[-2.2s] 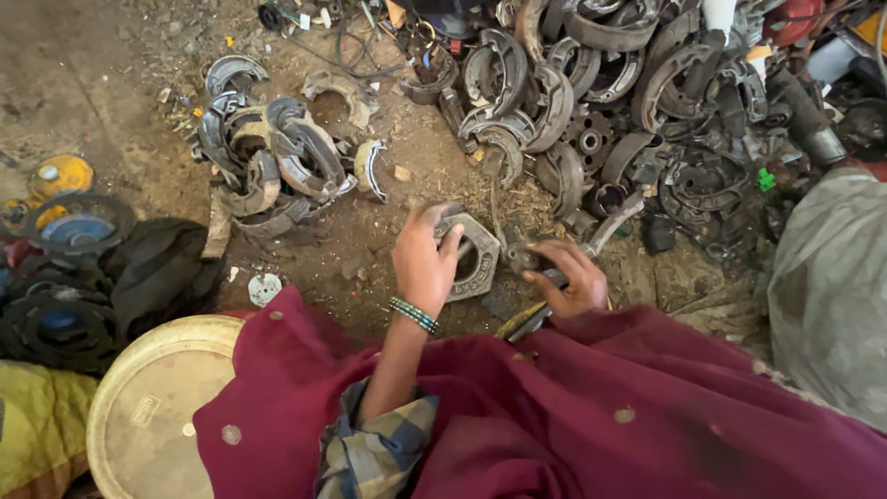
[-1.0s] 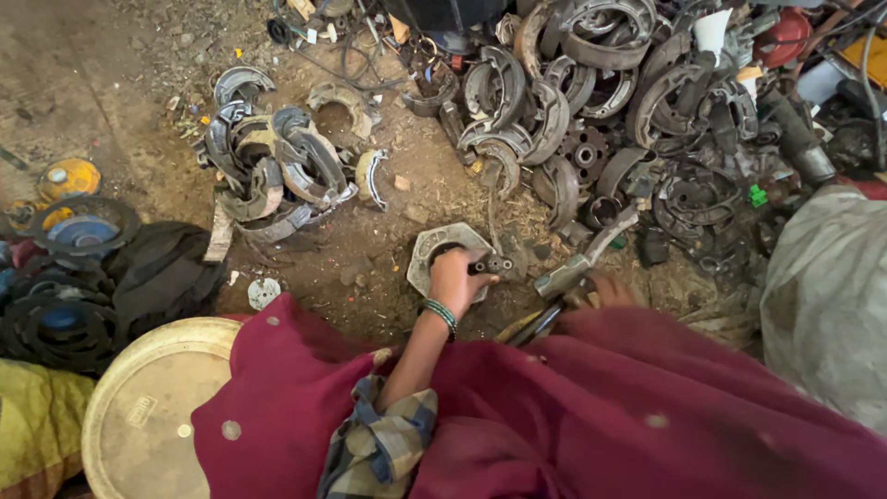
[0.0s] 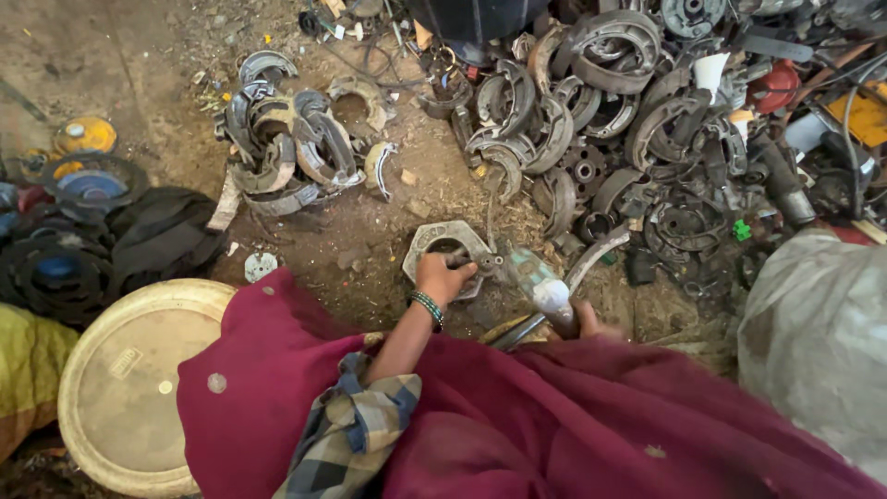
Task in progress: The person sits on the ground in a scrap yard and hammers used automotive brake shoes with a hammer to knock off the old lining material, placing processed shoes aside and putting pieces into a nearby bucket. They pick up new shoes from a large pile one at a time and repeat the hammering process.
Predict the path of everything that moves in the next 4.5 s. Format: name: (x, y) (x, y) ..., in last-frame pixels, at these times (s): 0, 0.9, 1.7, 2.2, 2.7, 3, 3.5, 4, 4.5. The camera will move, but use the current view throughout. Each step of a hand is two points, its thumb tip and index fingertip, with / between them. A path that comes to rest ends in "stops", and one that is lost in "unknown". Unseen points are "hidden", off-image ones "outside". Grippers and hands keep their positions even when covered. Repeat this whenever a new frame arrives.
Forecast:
hammer with wooden handle: (546, 291) (547, 250) (524, 257) (534, 258) (537, 282) (531, 278) (530, 280) (529, 276) (519, 267)
left hand: (477, 266)/(468, 268) (482, 264)/(469, 266) (481, 260)/(467, 258) (477, 263)/(466, 259) (479, 270)/(463, 267) (484, 280)/(462, 246) (477, 289)/(466, 255) (460, 270)/(461, 264) (460, 276)/(459, 281)
right hand: (543, 331)/(570, 304) (548, 297)/(574, 273) (533, 297)/(557, 265) (535, 311)/(555, 277) (535, 344)/(549, 317) (525, 335)/(544, 310) (528, 338)/(553, 310) (526, 332)/(552, 303) (519, 318)/(541, 292)

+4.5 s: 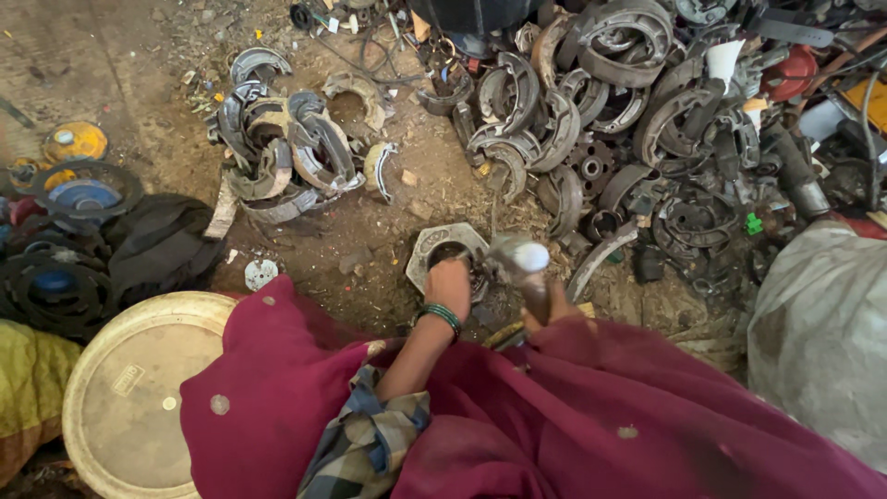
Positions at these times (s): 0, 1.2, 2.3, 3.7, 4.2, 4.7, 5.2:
hammer with wooden handle: (524, 263) (533, 281) (542, 292) stops
curved grey brake shoe: hidden hidden hidden hidden (590, 130) (601, 152) (601, 152)
curved dark grey brake shoe: hidden hidden hidden hidden hidden (673, 216) (725, 160)
left hand: (463, 270)/(462, 275) (447, 273)/(448, 279) (481, 308)/(484, 281) (477, 319)/(479, 291) (481, 320)/(482, 292) (479, 328)/(483, 297) (486, 332)/(494, 299)
right hand: (524, 312)/(545, 285) (527, 323)/(545, 298) (648, 257)/(673, 245) (695, 229)/(753, 217) (732, 157)/(757, 137) (655, 206)/(677, 183) (711, 198)/(719, 179)

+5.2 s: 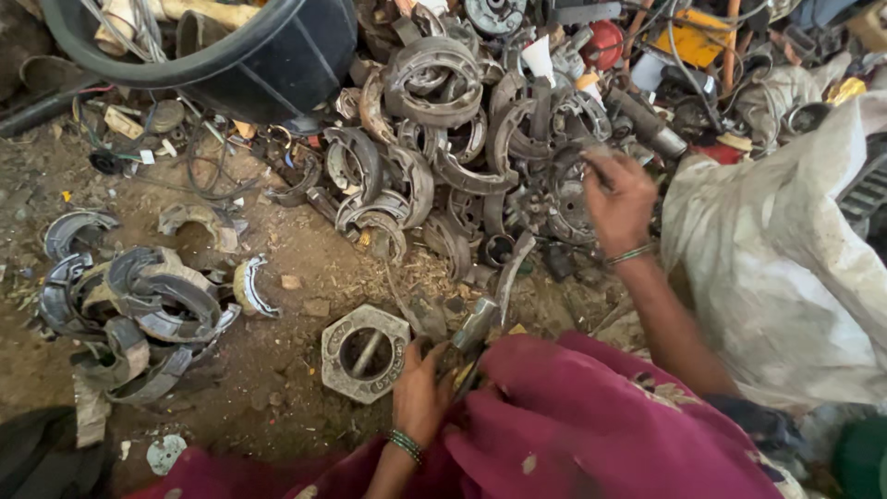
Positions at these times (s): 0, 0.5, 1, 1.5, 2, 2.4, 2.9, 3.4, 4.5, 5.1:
small grey round metal part: hidden (522, 208) (530, 205) (562, 194) outside hidden hidden hidden hidden hidden
curved dark grey brake shoe: (568, 164) (444, 111) (441, 123) stops
curved ribbed brake shoe: hidden hidden hidden hidden hidden hidden (558, 206) (563, 205) (500, 92) (500, 92)
right hand: (591, 173)/(589, 154) (537, 185)/(555, 151) (531, 210)/(556, 178) (577, 193)/(576, 189) (668, 37)/(660, 39) (596, 169)/(602, 157) (569, 231)/(570, 217) (576, 232)/(594, 206) (562, 206)/(593, 174) (560, 211)/(580, 183)

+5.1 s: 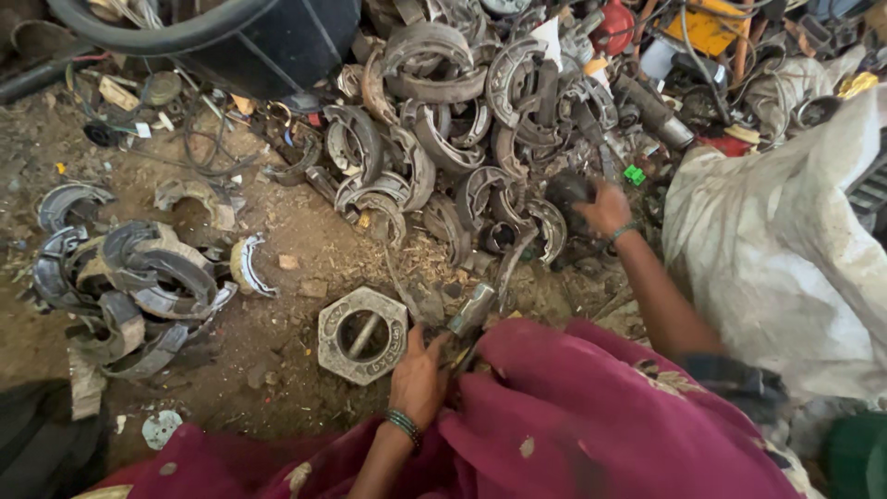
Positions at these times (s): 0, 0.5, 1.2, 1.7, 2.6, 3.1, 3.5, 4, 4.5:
hammer with wooden handle: (474, 312) (474, 312) (474, 312) (474, 312) (474, 312) (487, 309) (427, 291) (484, 301) (419, 241)
round metal clutch assembly: (571, 197) (588, 207) (413, 324) (427, 291) (376, 321) (371, 326) (369, 343) stops
left hand: (440, 366)/(444, 332) (442, 345)/(443, 319) (526, 397)/(521, 383) (545, 377)/(536, 360) (396, 298)/(386, 265) (413, 305)/(351, 271) (431, 322)/(405, 297) (536, 351)/(539, 341) (528, 357)/(529, 345)
right hand: (562, 199)/(584, 172) (592, 205)/(608, 201) (444, 307)/(435, 283) (457, 259)/(458, 250) (508, 297)/(504, 278) (495, 296)/(493, 278) (469, 272)/(471, 251) (500, 203)/(475, 211) (479, 200)/(479, 200)

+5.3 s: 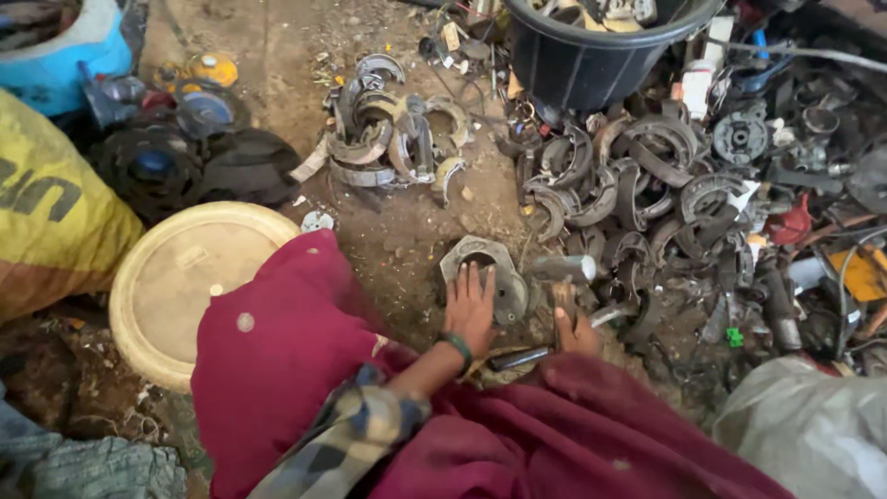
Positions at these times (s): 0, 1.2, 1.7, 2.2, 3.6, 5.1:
hammer with wooden handle: (561, 277) (618, 273) (779, 186) (522, 263) (520, 265) (541, 349)
round metal clutch assembly: (499, 292) (493, 274) stops
left hand: (497, 331)/(488, 274) (418, 210)/(366, 201) (424, 216)/(382, 205) (431, 219)/(399, 203) (406, 200)/(371, 196) (505, 312)/(505, 245)
right hand: (554, 304)/(555, 308) (553, 275)/(561, 270) (712, 233)/(696, 236) (520, 302)/(541, 285) (534, 288)/(553, 277) (548, 380)/(529, 386)

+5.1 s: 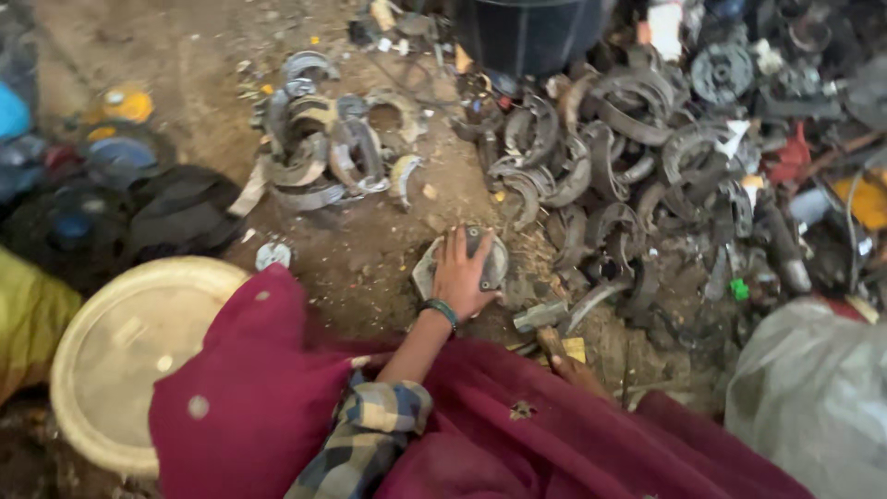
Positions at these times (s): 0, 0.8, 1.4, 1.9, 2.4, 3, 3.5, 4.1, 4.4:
round metal clutch assembly: (480, 261) (502, 262) (501, 259) (500, 257) (498, 257) (496, 262) (496, 263) (514, 316) (513, 323)
left hand: (499, 296)/(488, 227) (467, 232)/(509, 238) (461, 230)/(507, 233) (461, 231)/(506, 231) (454, 230)/(503, 232) (455, 231)/(504, 235) (457, 237)/(494, 238) (514, 338)/(508, 282) (514, 359)/(512, 278)
right hand: (555, 355)/(538, 362) (547, 353)/(535, 351) (549, 354)/(540, 354) (548, 354)/(540, 361) (547, 352)/(535, 357) (548, 354)/(537, 364) (549, 356)/(538, 358) (534, 326)/(507, 339) (515, 336)/(506, 342)

